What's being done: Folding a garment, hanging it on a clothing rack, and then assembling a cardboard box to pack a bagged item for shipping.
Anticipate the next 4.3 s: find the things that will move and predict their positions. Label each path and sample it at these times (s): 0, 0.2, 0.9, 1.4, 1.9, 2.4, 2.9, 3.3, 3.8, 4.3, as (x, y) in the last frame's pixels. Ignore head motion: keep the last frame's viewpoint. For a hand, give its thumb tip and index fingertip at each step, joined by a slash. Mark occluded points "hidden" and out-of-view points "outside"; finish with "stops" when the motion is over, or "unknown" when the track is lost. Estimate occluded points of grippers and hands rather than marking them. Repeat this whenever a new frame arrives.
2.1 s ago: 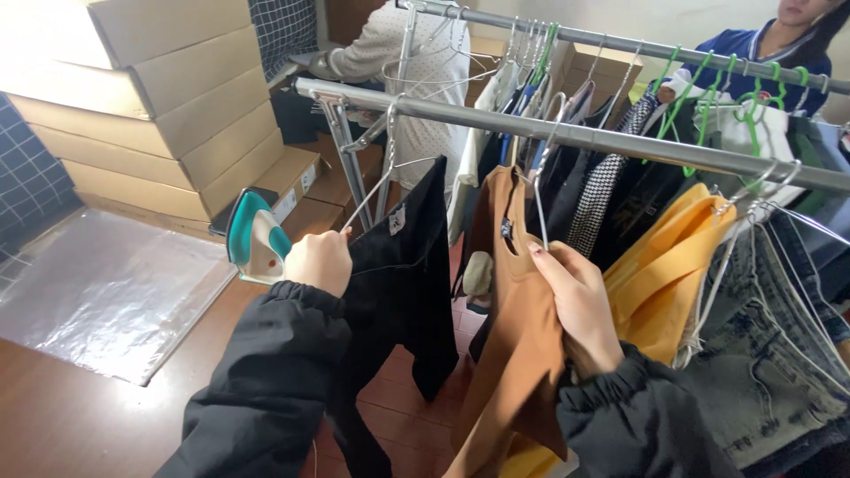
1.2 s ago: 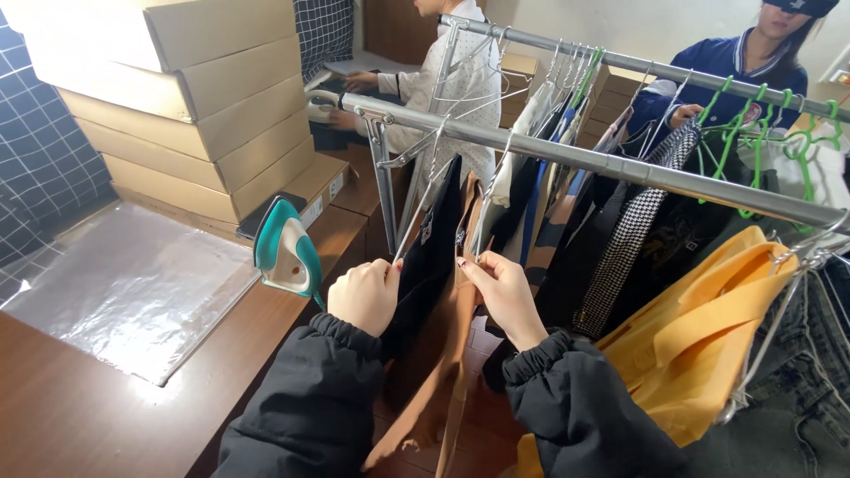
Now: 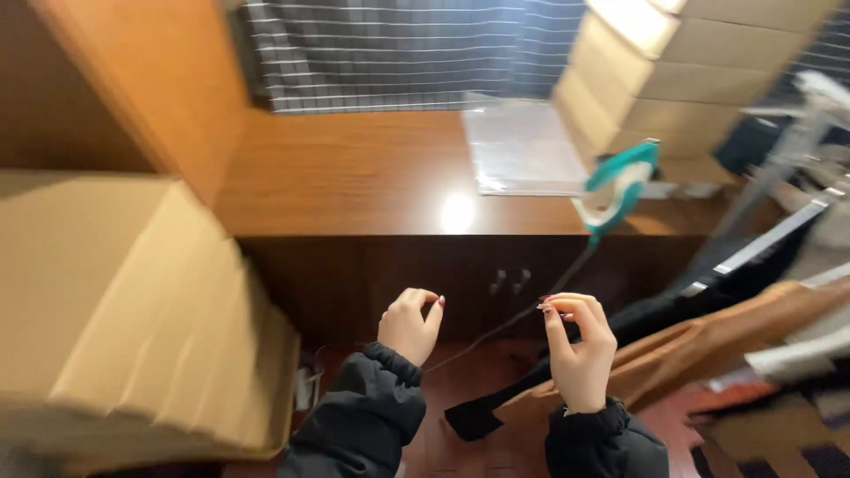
flat brown cardboard box: (80, 285) (80, 285) (80, 285) (80, 285) (65, 287) (76, 288) (97, 303) (166, 338) (351, 258) (377, 185)
left hand: (440, 301)/(439, 304) (358, 317)/(358, 310) outside outside outside outside outside outside (239, 286)/(225, 272) (303, 198)/(290, 201)
right hand: (553, 307)/(543, 311) (476, 311)/(470, 314) (260, 346)/(254, 341) (148, 244)/(158, 211) (150, 195)/(173, 182) (161, 198)/(187, 197) (184, 204)/(203, 207) (309, 234)/(309, 234) (469, 236)/(459, 236) (454, 174)/(459, 170)

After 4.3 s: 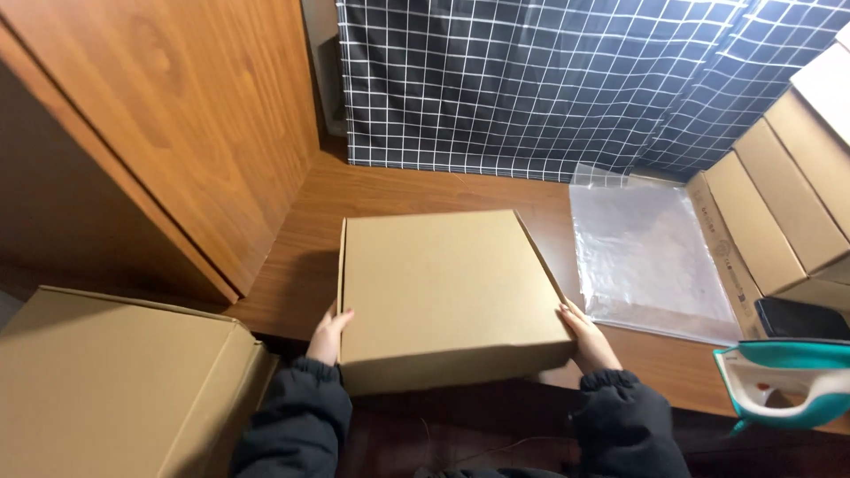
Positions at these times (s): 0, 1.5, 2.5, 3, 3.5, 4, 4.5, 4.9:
flat brown cardboard box: (449, 289) (410, 188) (422, 189) (419, 185) (419, 163) (430, 144) (422, 148) (419, 143)
left hand: (356, 306)/(340, 295) (364, 218)/(358, 199) (339, 231)/(326, 244) (338, 217)/(329, 245) (333, 176)/(311, 210) (349, 113)/(328, 104) (330, 111)/(325, 131) (342, 95)/(319, 80)
right hand: (558, 306)/(562, 293) (459, 231)/(474, 214) (494, 249)/(503, 253) (494, 236)/(496, 254) (523, 201)/(515, 221) (504, 141)/(532, 127) (516, 136)/(519, 152) (504, 146)/(507, 157)

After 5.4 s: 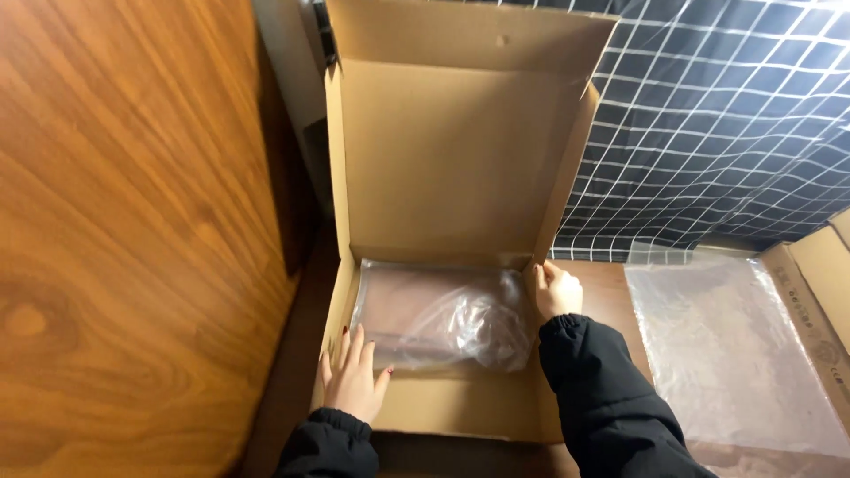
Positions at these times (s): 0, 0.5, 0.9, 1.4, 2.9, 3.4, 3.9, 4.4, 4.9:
flat brown cardboard box: (445, 255) (431, 258) (430, 264) (430, 264) (430, 264) (430, 264) (430, 264) (430, 264) (438, 263)
small crinkled clear plastic bag: (441, 319) (441, 319) (426, 315) (424, 315) (725, 368) (692, 369) (679, 378) (694, 384) (694, 384)
left hand: (388, 368)/(372, 346) (360, 345)/(346, 327) (368, 308)/(345, 306) (361, 307)/(350, 316) (628, 344)/(610, 353) (643, 374)/(617, 323) (644, 364)/(625, 340) (360, 192)/(309, 164) (336, 214)/(330, 227)
right hand: (539, 267)/(543, 286) (540, 276)/(551, 264) (482, 324)/(509, 301) (493, 307)/(515, 307) (803, 384)/(812, 385) (752, 378)/(787, 371) (714, 358)/(739, 352) (565, 207)/(594, 186) (551, 209)/(548, 224)

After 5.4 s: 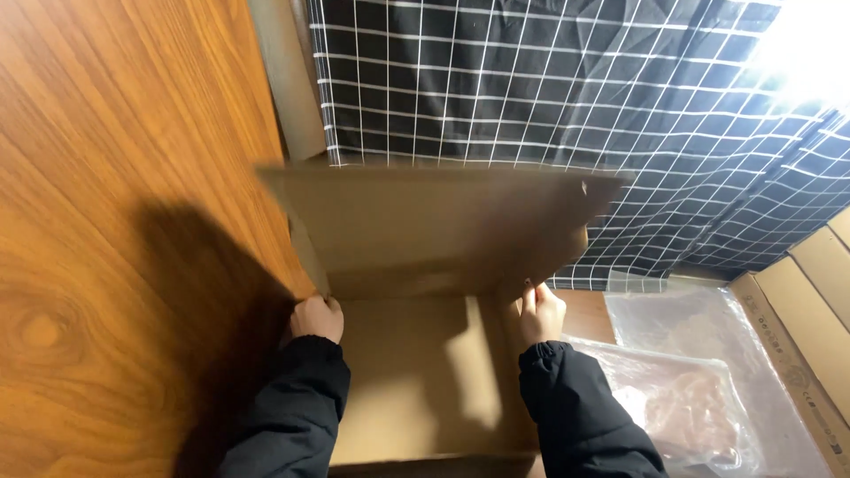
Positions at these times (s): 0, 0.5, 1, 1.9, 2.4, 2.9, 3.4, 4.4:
flat brown cardboard box: (425, 303) (433, 342) (432, 369) (430, 373) (429, 375) (430, 370) (447, 340) (452, 334)
left hand: (328, 300)/(327, 313) (338, 441)/(325, 427) outside/(295, 439) (396, 435)/(372, 400) (334, 457)/(311, 428) (312, 437)/(297, 401) (277, 342)/(278, 328) (292, 296)/(285, 332)
right hand: (530, 285)/(526, 292) (538, 363)/(537, 347) (599, 450)/(580, 390) (457, 423)/(464, 375) (524, 416)/(554, 377) (557, 392)/(569, 355) (635, 302)/(615, 271) (619, 281)/(615, 306)

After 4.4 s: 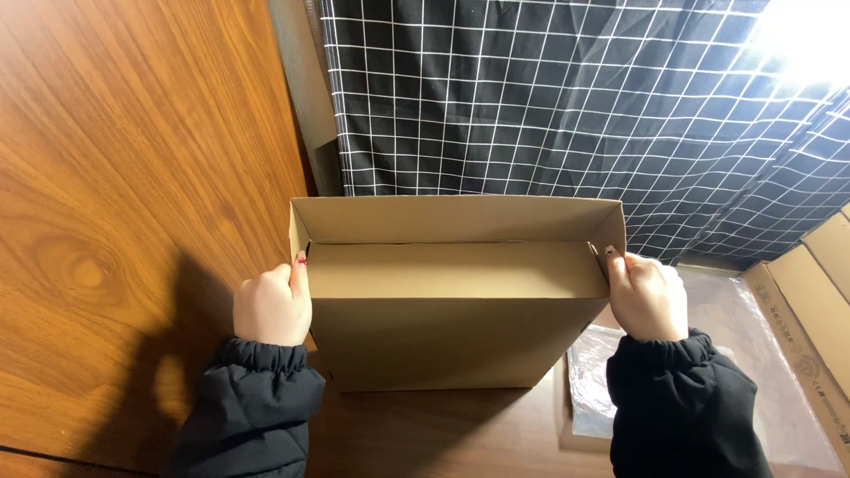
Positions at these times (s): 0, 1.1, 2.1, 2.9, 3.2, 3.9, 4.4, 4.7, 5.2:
flat brown cardboard box: (449, 299) (449, 311) (444, 313) (444, 337) (440, 322) (441, 326) (437, 326) (437, 326) (433, 403)
left hand: (303, 260)/(297, 294) (314, 255)/(286, 204) (351, 269)/(339, 253) (355, 381)/(322, 337) (376, 395)/(357, 361) (396, 340)/(373, 313) (364, 352)/(322, 333) (368, 357)/(336, 354) (349, 458)/(322, 460)
right hand: (611, 253)/(609, 279) (627, 232)/(595, 205) (518, 258)/(534, 253) (558, 365)/(581, 337) (516, 379)/(538, 353) (466, 330)/(489, 301) (499, 348)/(534, 321) (503, 352)/(538, 324) (515, 443)/(549, 399)

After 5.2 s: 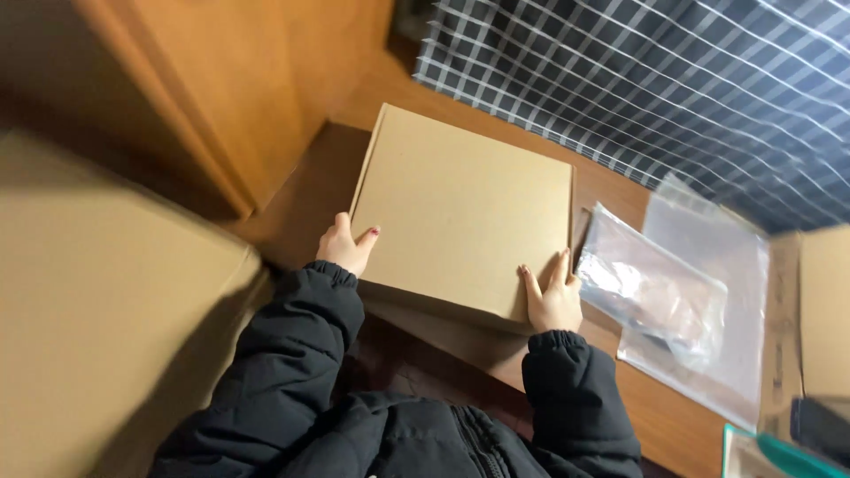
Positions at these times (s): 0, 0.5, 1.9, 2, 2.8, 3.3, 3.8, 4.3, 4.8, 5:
flat brown cardboard box: (465, 215) (473, 424) hidden hidden outside outside outside outside outside outside
left hand: (376, 231)/(349, 227) (350, 375)/(323, 355) outside outside outside outside (25, 373)/(25, 377) (1, 353)/(48, 351) (19, 382)/(90, 382) (11, 378)/(69, 379)
right hand: (524, 270)/(568, 249) (538, 383)/(583, 349) outside outside outside outside outside outside outside outside

